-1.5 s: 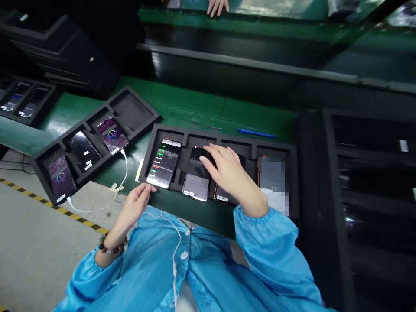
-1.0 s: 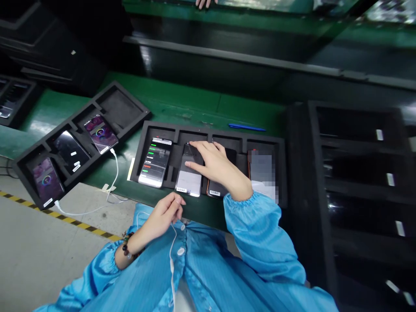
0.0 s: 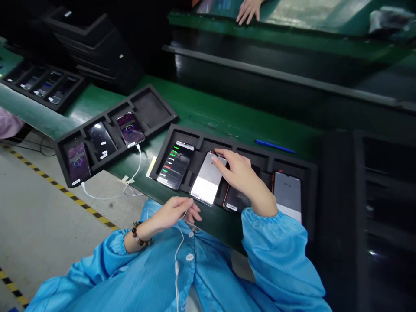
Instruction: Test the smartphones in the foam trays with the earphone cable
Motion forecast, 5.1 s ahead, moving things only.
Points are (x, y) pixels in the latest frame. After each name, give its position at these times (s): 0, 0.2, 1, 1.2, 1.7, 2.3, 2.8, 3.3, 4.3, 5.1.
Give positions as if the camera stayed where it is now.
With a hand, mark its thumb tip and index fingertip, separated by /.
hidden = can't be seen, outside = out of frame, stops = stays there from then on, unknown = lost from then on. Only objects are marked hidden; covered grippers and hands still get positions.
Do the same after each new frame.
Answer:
white earphone cable: (179, 248) (181, 249) (172, 226) stops
left hand: (197, 200)/(198, 214) (201, 199)/(201, 212) (93, 172)/(80, 163) (84, 166)/(72, 156) (62, 169)/(69, 165) (66, 166)/(79, 161) (57, 166)/(70, 160) (77, 170)/(71, 162) (81, 165)/(76, 161) (79, 171)/(71, 161)
right hand: (212, 159)/(211, 152) (214, 157)/(210, 153) (127, 142)/(124, 137) (128, 127)/(128, 122) (129, 122)/(131, 124) (131, 124)/(132, 127) (131, 131)/(131, 121) (135, 131)/(134, 119) (136, 132)/(137, 113) (136, 134)/(136, 115)

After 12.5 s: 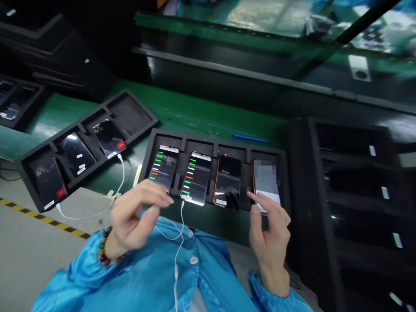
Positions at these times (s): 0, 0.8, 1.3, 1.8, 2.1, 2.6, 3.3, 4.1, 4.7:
white earphone cable: (180, 245) (183, 266) (190, 262) (189, 261) (188, 261) (189, 255) (183, 241) stops
black smartphone with gold camera rings: (78, 153) (78, 153) (78, 153) (78, 153) (78, 153) (78, 153) (71, 146) (151, 167) (174, 181)
left hand: (161, 201)/(168, 197) (226, 221)/(215, 233) (226, 208)/(218, 215) (228, 211)/(221, 216) (227, 211)/(222, 215) (233, 214)/(227, 225) (91, 148)/(78, 137) (135, 149)/(159, 141) (164, 156)/(191, 161)
right hand: (254, 208)/(248, 197) (242, 164)/(236, 156) (230, 157)/(224, 154) (227, 158)/(224, 154) (228, 157)/(224, 155) (224, 158)/(224, 155) (271, 242)/(248, 230) (266, 235)/(247, 224) (263, 230)/(246, 221)

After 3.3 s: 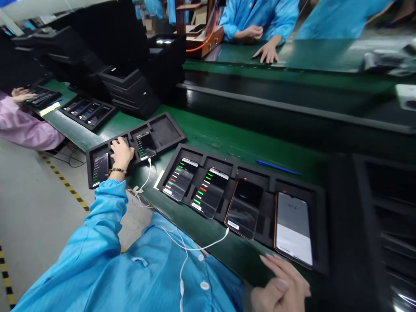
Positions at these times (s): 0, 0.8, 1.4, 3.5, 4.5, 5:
black smartphone with gold camera rings: (122, 146) (172, 170) (187, 185) hidden (128, 150) (128, 150)
left hand: (133, 149)/(127, 141) (163, 154)/(183, 152) (184, 163)/(207, 173) unknown
right hand: (282, 280)/(259, 261) (279, 273)/(260, 257) (278, 268)/(260, 254) (264, 260)/(258, 247) (252, 180)/(251, 182) (236, 203)/(258, 195)

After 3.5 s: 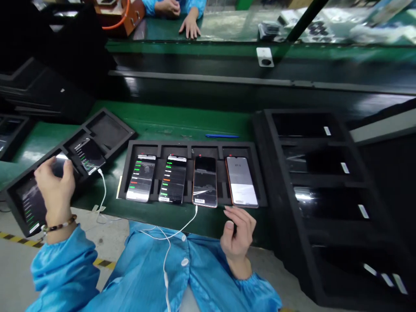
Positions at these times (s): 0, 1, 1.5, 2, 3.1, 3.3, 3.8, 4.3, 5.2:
white earphone cable: (169, 244) (168, 251) (169, 254) stops
right hand: (228, 220)/(221, 212) (204, 157)/(205, 157) (197, 182)/(212, 167) (197, 185)/(206, 172) (213, 196)/(204, 181) (217, 191)/(213, 175) (216, 199)/(207, 186) (225, 196)/(219, 184) (216, 198)/(209, 187)

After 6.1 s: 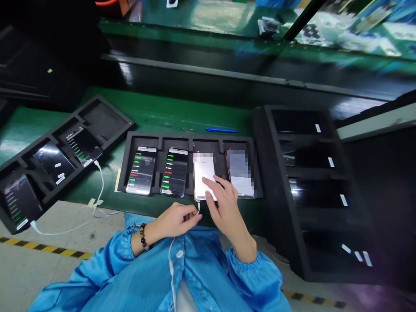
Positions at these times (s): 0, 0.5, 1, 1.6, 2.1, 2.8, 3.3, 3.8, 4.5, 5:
right hand: (208, 194)/(199, 179) (206, 194)/(197, 180) (205, 190)/(197, 174) (212, 191)/(201, 178) (218, 190)/(211, 178) (215, 191)/(217, 176) (216, 193)/(213, 181) (216, 193)/(213, 181) (212, 193)/(204, 180) (210, 193)/(203, 179)

